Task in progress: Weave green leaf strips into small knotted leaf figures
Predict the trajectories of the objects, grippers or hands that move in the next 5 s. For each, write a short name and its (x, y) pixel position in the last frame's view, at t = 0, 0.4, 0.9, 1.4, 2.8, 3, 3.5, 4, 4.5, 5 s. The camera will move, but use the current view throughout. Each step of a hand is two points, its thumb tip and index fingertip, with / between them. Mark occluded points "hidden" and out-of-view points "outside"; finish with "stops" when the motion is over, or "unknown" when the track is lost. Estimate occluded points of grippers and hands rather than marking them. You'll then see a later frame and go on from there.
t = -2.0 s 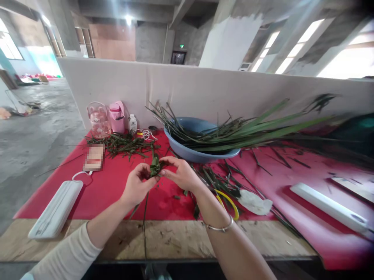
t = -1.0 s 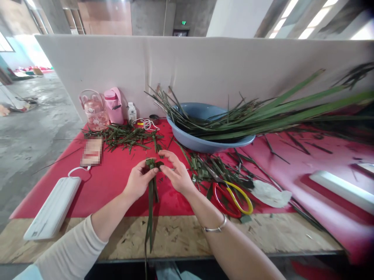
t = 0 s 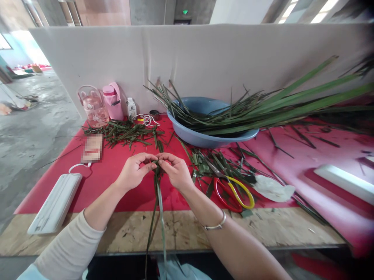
left hand: (156, 165)/(158, 160) (158, 170)/(156, 164) (155, 165)/(152, 160) (153, 164)/(153, 156) (154, 165)/(154, 164) (154, 167)/(154, 164) (155, 167)/(155, 166) stops
right hand: (160, 160)/(158, 161) (158, 163)/(155, 162) (159, 160)/(158, 160) (158, 163)/(158, 158) (161, 161)/(157, 156) (158, 162)/(155, 164) (158, 166)/(156, 169) (157, 164)/(156, 166) (158, 166)/(156, 169) (157, 166)/(156, 169)

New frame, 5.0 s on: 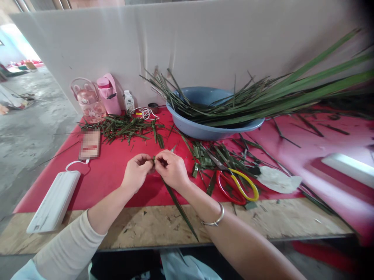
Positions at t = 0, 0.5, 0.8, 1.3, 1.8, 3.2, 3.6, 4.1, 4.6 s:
knotted green leaf figure with trailing strips: (154, 163) (144, 148) (143, 150) (146, 158) (147, 159) (138, 145) (140, 147) (149, 153) (145, 150)
left hand: (154, 162)/(152, 162) (136, 148)/(134, 146) (134, 148)/(132, 147) (141, 150)/(140, 150) (142, 149)/(141, 147) (136, 149)/(140, 146) (141, 150)/(143, 149) (150, 156)/(151, 158) (148, 154)/(153, 156)
right hand: (157, 161)/(155, 163) (169, 148)/(165, 155) (171, 147)/(165, 151) (150, 169)/(149, 168) (152, 166)/(151, 167) (156, 177)/(155, 171) (160, 167)/(160, 171) (152, 167)/(149, 165) (158, 162)/(153, 163)

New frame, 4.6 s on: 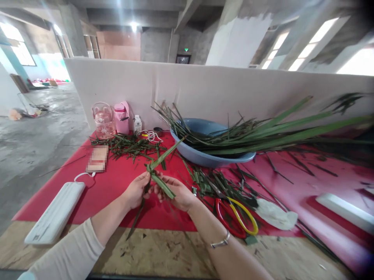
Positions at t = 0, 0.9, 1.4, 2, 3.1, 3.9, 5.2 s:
knotted green leaf figure with trailing strips: (151, 170) (156, 173) (157, 171) (154, 173) (158, 173) (155, 174) (157, 178)
left hand: (153, 173)/(157, 176) (155, 174)/(158, 180) (155, 174)/(156, 178) (154, 175)/(154, 171) (160, 183)/(156, 172) (151, 176)/(152, 171) (157, 175)/(152, 177)
right hand: (162, 182)/(156, 183) (160, 187)/(158, 181) (164, 179)/(165, 178) unknown

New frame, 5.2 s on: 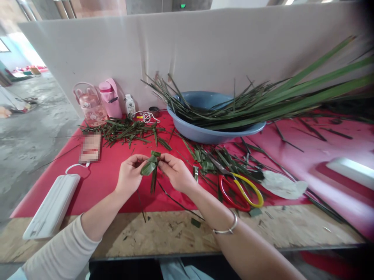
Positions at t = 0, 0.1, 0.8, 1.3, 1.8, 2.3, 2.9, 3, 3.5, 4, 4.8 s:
knotted green leaf figure with trailing strips: (154, 162) (154, 162) (159, 161) (152, 161) (153, 161) (136, 150) (148, 160) (147, 158) (155, 158) (153, 160) (162, 163)
left hand: (152, 159)/(148, 161) (152, 159)/(148, 162) (152, 164)/(157, 159) (151, 168)/(154, 168) (152, 164)/(154, 164) (135, 152)/(137, 156) (146, 163)/(147, 162) (144, 161)/(145, 159) (152, 163)/(156, 163) (150, 165)/(154, 159) (158, 158)/(156, 160)
right hand: (158, 162)/(155, 163) (158, 162)/(155, 162) (164, 157)/(165, 160) (158, 159)/(158, 163) (161, 161)/(155, 159) (156, 229)/(154, 196) (155, 160)/(150, 159) (152, 158)/(150, 161) (159, 155)/(158, 162) (160, 159)/(153, 161) (161, 156)/(157, 161)

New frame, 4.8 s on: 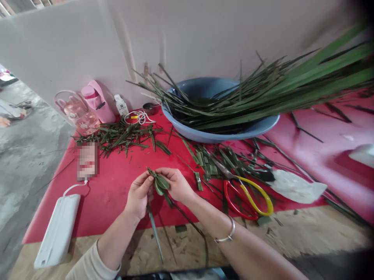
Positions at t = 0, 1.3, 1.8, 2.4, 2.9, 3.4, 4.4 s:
knotted green leaf figure with trailing strips: (158, 180) (152, 179) (152, 178) (158, 174) (154, 178) (154, 177) (153, 174)
left hand: (153, 176)/(153, 174) (147, 179)/(151, 176) (152, 180)/(151, 175) (150, 179)/(155, 174) (146, 179)/(153, 170) (157, 183)/(149, 174) (154, 180)/(153, 178)

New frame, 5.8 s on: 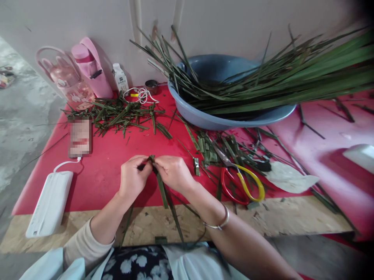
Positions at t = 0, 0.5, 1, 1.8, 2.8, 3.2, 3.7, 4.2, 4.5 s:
knotted green leaf figure with trailing strips: (153, 163) (153, 158) (154, 158) (158, 160) (162, 167) (148, 152) (160, 154) (168, 171) (162, 154)
left hand: (150, 163)/(154, 161) (149, 159)/(148, 156) (151, 158)/(148, 158) (157, 165)/(153, 167) (151, 171)/(143, 184) (144, 161)/(137, 175) (156, 174)/(157, 174) unknown
right hand: (155, 162)/(156, 171) (155, 155)/(153, 156) (157, 155)/(158, 157) (162, 157)/(164, 154) (164, 161)/(168, 138) (161, 164)/(160, 155) (160, 160)/(159, 160) (171, 178)/(168, 176) (163, 162)/(162, 151)

